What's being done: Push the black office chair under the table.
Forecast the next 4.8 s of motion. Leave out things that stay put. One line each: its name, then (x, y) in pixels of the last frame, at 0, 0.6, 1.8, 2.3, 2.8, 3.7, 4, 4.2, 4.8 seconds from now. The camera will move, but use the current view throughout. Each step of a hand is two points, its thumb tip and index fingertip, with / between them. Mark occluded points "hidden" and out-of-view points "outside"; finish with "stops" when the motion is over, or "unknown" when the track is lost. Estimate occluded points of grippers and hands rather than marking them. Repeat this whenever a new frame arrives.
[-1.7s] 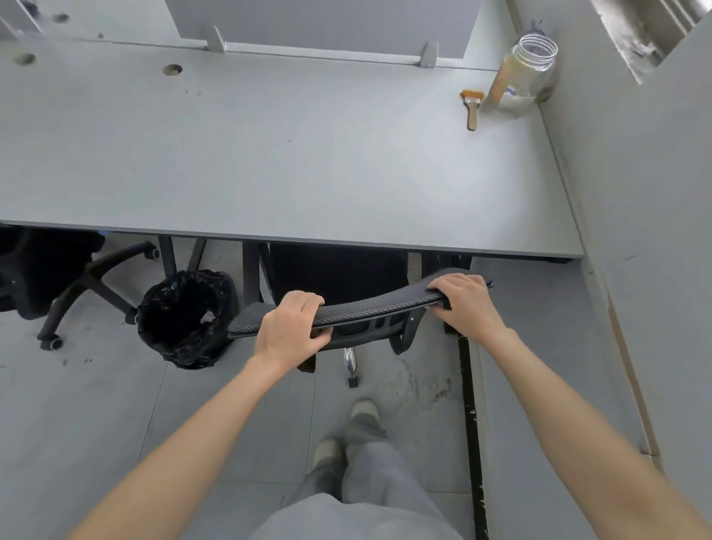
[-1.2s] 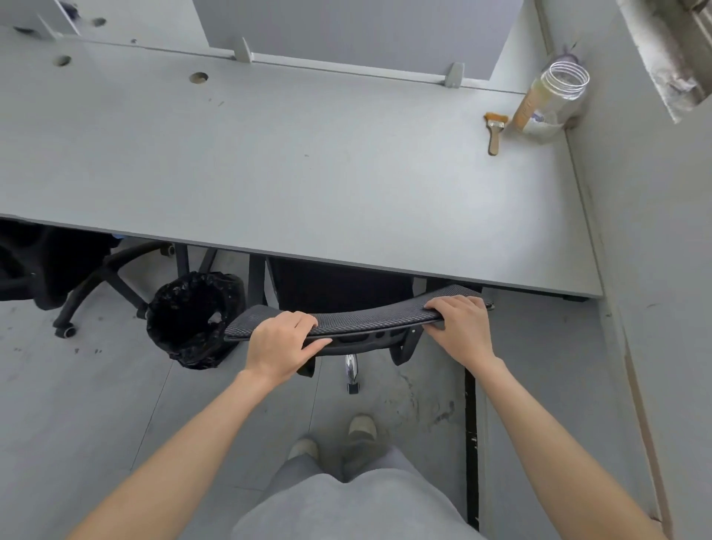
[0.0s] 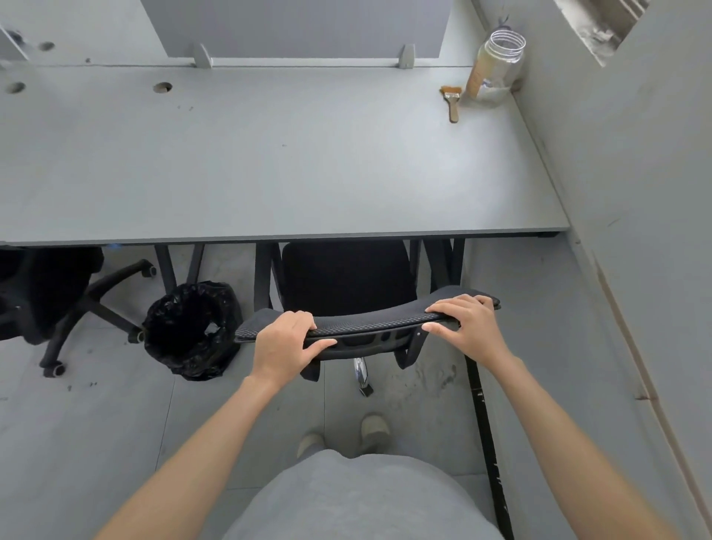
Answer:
black mesh office chair with chrome base: (356, 312) (359, 310) outside stops
black mesh office chair: (47, 292) (47, 292) (47, 292) (47, 292) (47, 292) (31, 304) (10, 313) outside outside
left hand: (335, 332)/(306, 333) (328, 331)/(302, 330) outside outside outside outside outside outside outside
right hand: (425, 320)/(427, 310) (419, 326)/(423, 318) (37, 438)/(9, 447) outside outside outside outside outside outside

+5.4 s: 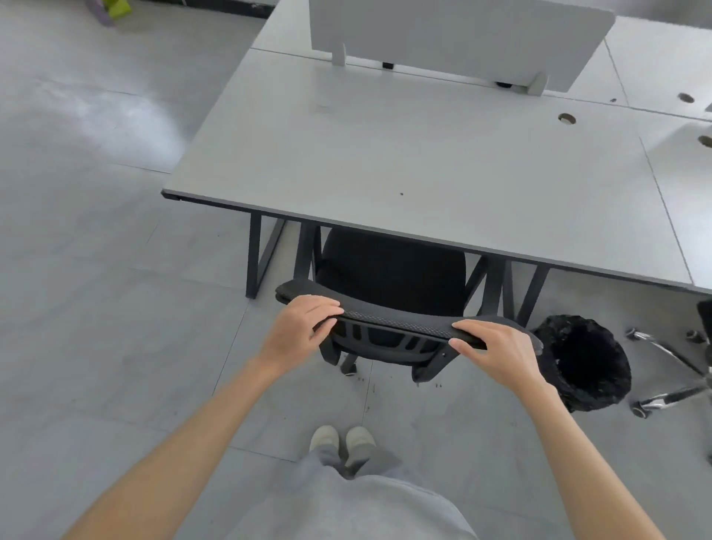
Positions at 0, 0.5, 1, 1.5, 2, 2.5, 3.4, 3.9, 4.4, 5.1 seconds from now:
black mesh office chair: (389, 306) (411, 293) (411, 293) (411, 293) (411, 293) (411, 293) hidden hidden hidden hidden
left hand: (334, 318)/(338, 312) (208, 515)/(209, 492) outside outside outside outside outside outside outside outside
right hand: (453, 338)/(455, 325) (316, 427)/(296, 424) (110, 324)/(84, 323) (62, 220)/(42, 213) (10, 84)/outside (91, 45)/(81, 32) outside outside outside outside

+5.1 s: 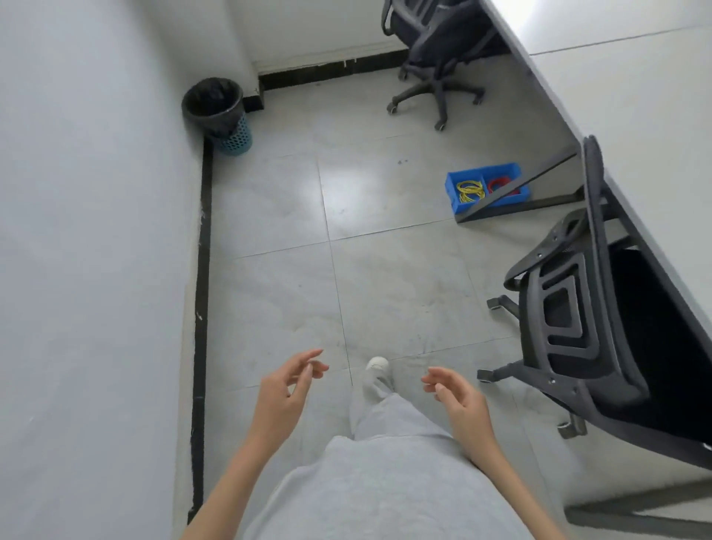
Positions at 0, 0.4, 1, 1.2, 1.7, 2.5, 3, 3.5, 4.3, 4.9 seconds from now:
black mesh office chair: (595, 328) (595, 328) (595, 328) (581, 329) (565, 322) (531, 305) (515, 308) (514, 304) (533, 315) (533, 315)
left hand: (313, 365)/(326, 351) (358, 238)/(378, 226) (567, 148)/(603, 140) (575, 182)/(616, 177) (537, 201)/(562, 201) (465, 231)/(474, 215) (443, 224)/(450, 210) (449, 200)/(462, 204) (304, 181)/(316, 169) (288, 78)/(294, 68)
right hand: (438, 386)/(426, 372) (481, 223)/(477, 206) (586, 287)/(624, 287) (580, 307)/(616, 311) (565, 329)/(594, 329) (510, 375)/(522, 371) (474, 362)/(498, 352) (478, 304)/(493, 325) (385, 247)/(382, 230) (361, 90)/(354, 80)

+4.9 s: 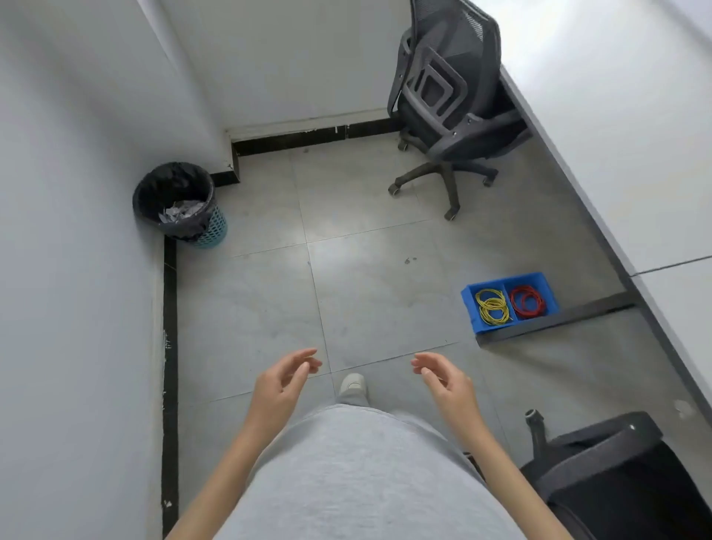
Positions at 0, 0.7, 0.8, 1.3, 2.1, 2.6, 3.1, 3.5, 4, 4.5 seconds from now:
black office chair with gray mesh back: (456, 95) (456, 95) (456, 95) (456, 95) (445, 98) (416, 104) (414, 99) (421, 100) (435, 109) (432, 109)
left hand: (309, 365)/(319, 353) (302, 114)/(309, 113) (292, 96)/(299, 98) outside outside outside outside (371, 1)/outside (390, 16)/(391, 12) (383, 25)/(387, 13)
right hand: (424, 371)/(413, 358) (375, 105)/(367, 94) (363, 73)/(355, 65) (363, 38)/(359, 23) (453, 29)/(458, 32) (389, 58)/(400, 52) (395, 67)/(404, 56) (394, 73)/(403, 64) (412, 94)/(420, 83) (412, 98)/(423, 90)

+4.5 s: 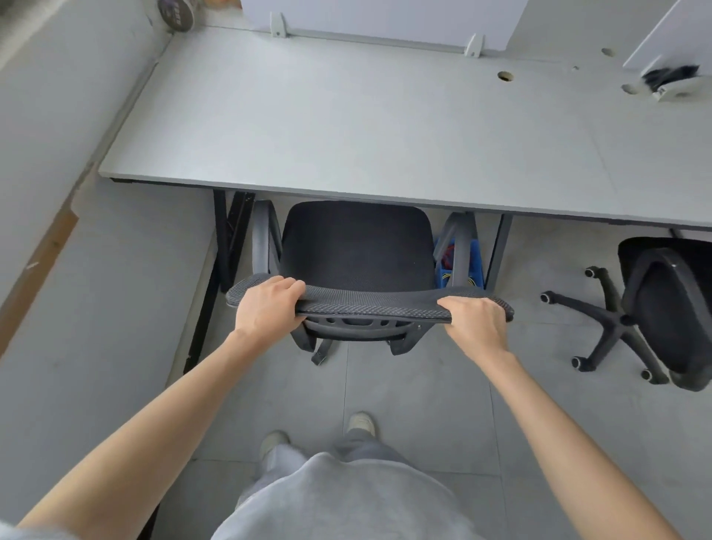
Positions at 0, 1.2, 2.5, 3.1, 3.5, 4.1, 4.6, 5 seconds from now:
black office chair with gray mesh back: (358, 281) (363, 302) (350, 240) (338, 239) (552, 258) stops
left hand: (294, 314)/(291, 304) (292, 360)/(290, 353) (297, 195)/(290, 197) (336, 208)/(341, 198) (420, 302)/(435, 304) outside outside outside
right hand: (452, 327)/(445, 309) (469, 368)/(452, 349) (422, 232)/(419, 217) (402, 204)/(407, 202) (510, 391)/(508, 377) outside outside outside

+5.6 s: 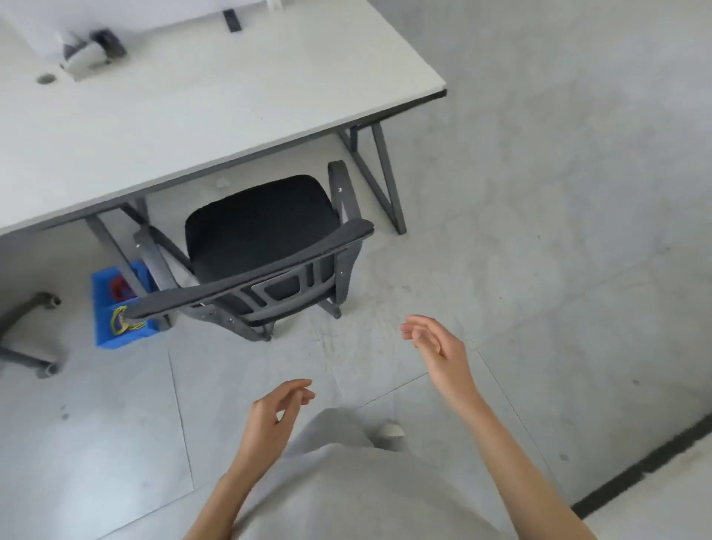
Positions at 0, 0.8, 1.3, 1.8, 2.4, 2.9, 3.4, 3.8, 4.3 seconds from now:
black mesh office chair: (267, 256) (279, 258) (291, 270) (304, 300) (295, 239) (301, 223) (294, 205) (294, 198) (279, 171)
left hand: (295, 393)/(313, 386) (236, 290)/(230, 281) (253, 348)/(256, 324) (253, 398)/(259, 379) (233, 305)/(238, 291) (257, 270)/(263, 267) (247, 226)/(250, 229) (245, 221)/(250, 222) (218, 173)/(226, 171)
right hand: (411, 334)/(401, 324) (359, 233)/(337, 236) (398, 266)/(375, 268) (407, 323)/(381, 308) (375, 255)/(357, 247) (386, 219)/(365, 209) (361, 186)/(348, 182) (362, 183)/(349, 171) (330, 151)/(322, 144)

